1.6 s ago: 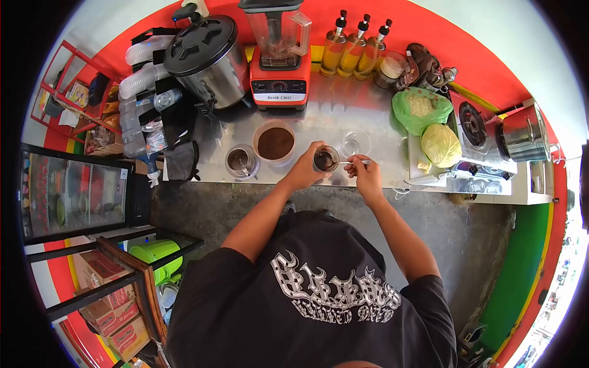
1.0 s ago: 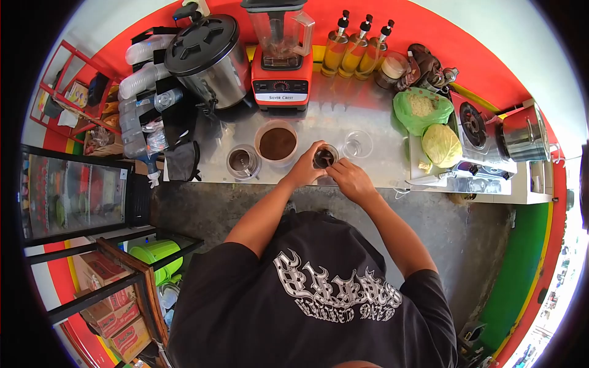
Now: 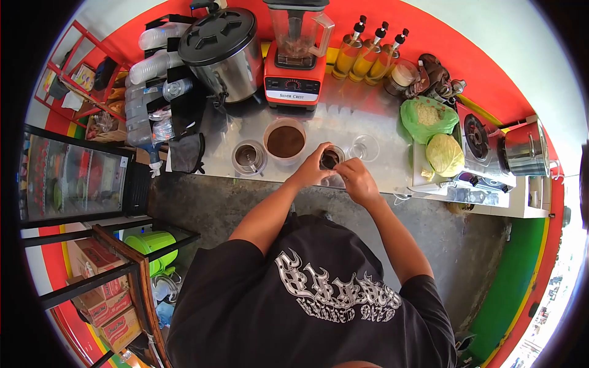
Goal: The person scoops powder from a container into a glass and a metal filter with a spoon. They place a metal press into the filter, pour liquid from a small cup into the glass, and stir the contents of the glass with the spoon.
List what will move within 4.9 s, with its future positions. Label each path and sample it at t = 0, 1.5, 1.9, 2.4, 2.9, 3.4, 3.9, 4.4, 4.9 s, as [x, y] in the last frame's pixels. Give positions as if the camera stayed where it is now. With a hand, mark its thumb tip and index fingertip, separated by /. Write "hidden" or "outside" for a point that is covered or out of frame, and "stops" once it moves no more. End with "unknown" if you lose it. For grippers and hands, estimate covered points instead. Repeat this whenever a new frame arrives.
metal spoon: [334, 165] [343, 163] [349, 162] [350, 164] [356, 161] [383, 150] [371, 149] [368, 157] [368, 157]
left hand: [334, 171]/[332, 142] [337, 171]/[328, 144] [336, 169]/[322, 145] [337, 170]/[321, 145] [340, 170]/[321, 143] [351, 166]/[340, 134] [365, 163]/[358, 131] [348, 148]/[344, 141] [267, 150]/[261, 134]
right hand: [345, 167]/[340, 162] [347, 164]/[344, 159] [358, 164]/[354, 158] [358, 170]/[355, 163] [365, 164]/[360, 160] [402, 149]/[395, 148] [378, 145]/[378, 141] [390, 142]/[398, 141] [391, 142]/[396, 129]

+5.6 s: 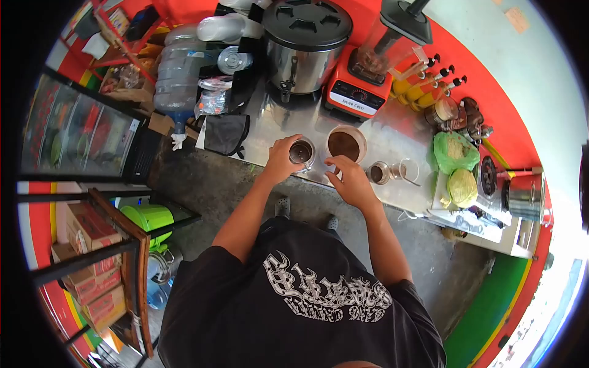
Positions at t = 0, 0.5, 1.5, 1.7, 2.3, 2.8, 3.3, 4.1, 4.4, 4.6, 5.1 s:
metal spoon: [408, 179] [408, 179] [408, 179] [408, 179] [408, 179] [408, 179] [408, 179] [408, 175] [417, 176] [419, 177] [423, 175]
metal coffee filter cup: [301, 153] [301, 148] [380, 175] stops
round metal filter press: [300, 153] [301, 147] [391, 176] [404, 173] [437, 190] [395, 193] [400, 191] [406, 193] stops
left hand: [302, 164]/[300, 134] [302, 163]/[306, 116] [383, 189]/[396, 157] [385, 187]/[397, 154] [385, 182]/[393, 154] [395, 188]/[408, 155] [403, 183]/[413, 157] [395, 180]/[400, 155] [390, 178]/[394, 154] [389, 176]/[392, 152] [381, 162]/[385, 139]
right hand: [328, 172]/[327, 162] [333, 170]/[334, 159] [402, 179]/[405, 176] [411, 177]/[412, 175] [443, 193]/[439, 191] [404, 191]/[399, 190] [407, 194]/[402, 191] [410, 178]/[411, 176] [430, 177]/[427, 174] [432, 178]/[428, 174] [438, 178]/[435, 175]

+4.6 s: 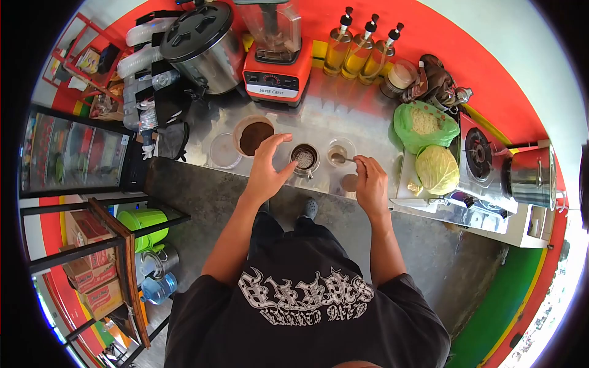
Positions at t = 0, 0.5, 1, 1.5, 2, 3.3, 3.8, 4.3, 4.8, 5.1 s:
metal spoon: [347, 159] [351, 157] [343, 136] [265, 130] [266, 130] [327, 157] [316, 160] [318, 159] [322, 143] [270, 127]
left hand: [294, 162]/[289, 134] [278, 148]/[274, 121] [252, 135]/[246, 108] [244, 157]/[236, 118] [247, 157]/[238, 117] [288, 164]/[295, 135] [294, 170]/[303, 141] [294, 170]/[301, 141] [264, 151]/[255, 115] [249, 149]/[240, 120]
right hand: [359, 159]/[356, 155] [367, 158]/[364, 155] [376, 142]/[364, 141] [279, 123]/[279, 123] [281, 117]/[279, 121] [355, 154]/[345, 154] [332, 160]/[330, 157] [331, 161]/[331, 158] [356, 148]/[347, 145] [289, 120]/[285, 121]

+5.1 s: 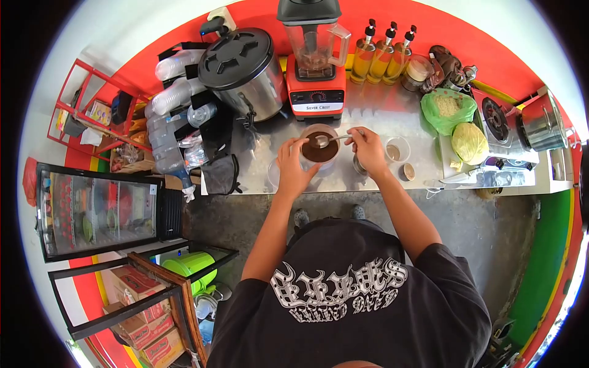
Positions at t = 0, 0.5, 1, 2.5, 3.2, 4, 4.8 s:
round metal filter press: [407, 172] [407, 172] [407, 172] [412, 151] [371, 159] [369, 162] [368, 165]
left hand: [319, 164]/[306, 137] [355, 170]/[360, 151] [360, 182]/[347, 150] [357, 182]/[348, 163] [374, 171]/[366, 146] [372, 182]/[352, 148] [371, 176]/[363, 155]
right hand: [352, 129]/[347, 131] [382, 141]/[383, 134] [379, 178]/[381, 171] [420, 152]/[421, 152] [380, 157]/[381, 149] [373, 159]/[370, 154] [382, 159]/[385, 152]

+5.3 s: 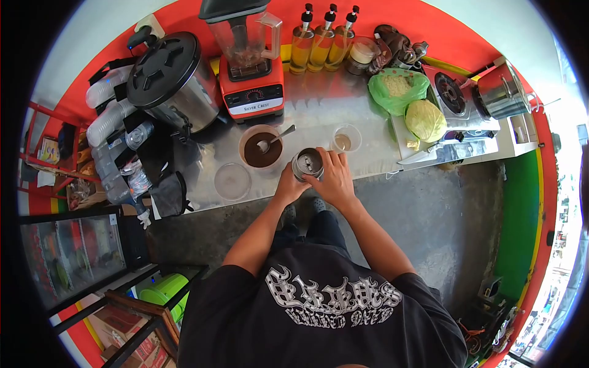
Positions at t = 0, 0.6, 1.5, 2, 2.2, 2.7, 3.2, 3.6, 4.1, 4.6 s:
metal coffee filter cup: [308, 164] [313, 157] [316, 162] [317, 160] [316, 161] [319, 160] [324, 157] [313, 167] [313, 162] [319, 161]
left hand: [315, 177]/[307, 155] [323, 176]/[316, 147] [324, 181]/[319, 149] [318, 182]/[314, 150] [318, 182]/[313, 150] [321, 182]/[316, 148] [324, 181]/[319, 148] [324, 183]/[315, 149] [322, 181]/[312, 147] [324, 186]/[319, 153]
right hand: [307, 175]/[320, 145] [311, 169]/[331, 135] [318, 179]/[324, 154] [317, 177]/[323, 159] [315, 178]/[320, 159] [317, 180]/[321, 163] [322, 176]/[327, 161] [315, 190]/[316, 172] [310, 183]/[315, 164] [319, 175]/[324, 161]

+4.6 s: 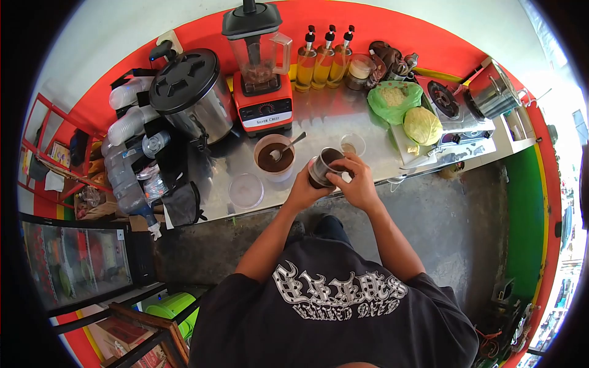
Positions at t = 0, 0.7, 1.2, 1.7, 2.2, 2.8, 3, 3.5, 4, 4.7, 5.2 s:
small drinking glass: [316, 179] hidden hidden hidden hidden [311, 181] [309, 178] [309, 175] [316, 165] [311, 168] [309, 170]
metal coffee filter cup: [328, 166] [324, 173] [323, 169] [317, 165] [310, 173] [326, 166] [325, 162] [319, 158] [331, 146] [324, 147] [322, 148]
round metal filter press: [325, 171] [326, 176] [324, 170] [318, 167] [311, 175] hidden hidden hidden hidden hidden hidden
left hand: [334, 186]/[328, 158] [336, 187]/[323, 157] [331, 183]/[319, 153] [328, 186]/[316, 156] [321, 185]/[309, 156] [328, 187]/[319, 159] [328, 184]/[318, 157] [329, 178]/[316, 149] [332, 175]/[319, 140] [326, 173]/[312, 142] [328, 174]/[314, 140]
right hand: [329, 174]/[333, 161] [326, 187]/[329, 170] [323, 180]/[326, 163] [318, 180]/[323, 164] [312, 188]/[312, 170] [322, 181]/[326, 166] [322, 176]/[326, 162] [322, 166]/[325, 152] [331, 154]/[334, 143] [330, 153]/[331, 140] [324, 159]/[323, 143]

